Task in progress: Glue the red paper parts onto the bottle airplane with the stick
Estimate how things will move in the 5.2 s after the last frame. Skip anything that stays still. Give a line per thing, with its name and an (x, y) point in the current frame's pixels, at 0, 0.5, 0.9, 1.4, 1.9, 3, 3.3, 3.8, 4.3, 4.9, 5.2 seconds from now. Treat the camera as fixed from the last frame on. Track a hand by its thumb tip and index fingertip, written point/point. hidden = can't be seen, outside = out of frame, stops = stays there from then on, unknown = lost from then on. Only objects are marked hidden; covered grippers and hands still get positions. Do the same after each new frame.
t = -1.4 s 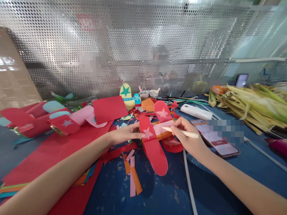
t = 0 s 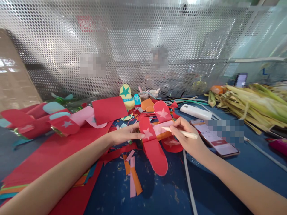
white glue stick pen: (180, 132) (180, 133) (180, 133) (180, 133) (180, 134) (180, 134) (180, 134) (180, 134) (181, 133) (187, 129) (183, 132)
right hand: (170, 127)/(176, 131) (171, 127)/(177, 132) (171, 127)/(177, 133) (171, 128)/(177, 133) (171, 128)/(177, 133) (169, 128)/(176, 133) (168, 128)/(176, 133) (169, 128)/(176, 133) (171, 128)/(177, 133) (178, 120)/(179, 127) (173, 126)/(177, 134)

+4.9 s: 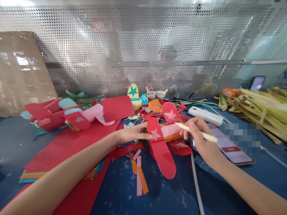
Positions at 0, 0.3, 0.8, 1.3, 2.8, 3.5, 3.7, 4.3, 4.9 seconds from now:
white glue stick pen: (197, 132) (192, 135) (190, 135) (189, 135) (189, 136) (202, 125) (201, 128) (194, 131) (193, 131)
right hand: (188, 122)/(188, 129) (181, 128)/(186, 136) (180, 128)/(187, 134) (180, 129)/(187, 135) (178, 130)/(185, 136) (192, 117)/(196, 123) (190, 118)/(195, 130) (182, 125)/(189, 130) (181, 126)/(188, 130)

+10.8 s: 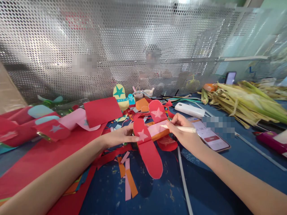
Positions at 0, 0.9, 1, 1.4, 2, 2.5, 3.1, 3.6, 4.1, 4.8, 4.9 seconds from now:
white glue stick pen: (178, 128) (178, 129) (178, 130) (178, 130) (178, 130) (178, 130) (179, 129) (183, 125) (179, 128) stops
right hand: (167, 123)/(174, 127) (166, 124)/(173, 128) (166, 124)/(174, 129) (166, 124)/(173, 129) (166, 125)/(173, 129) (167, 125)/(174, 129) (168, 125)/(174, 129) (172, 116)/(176, 123) (166, 122)/(175, 127) (166, 125)/(173, 128) (166, 125)/(173, 128)

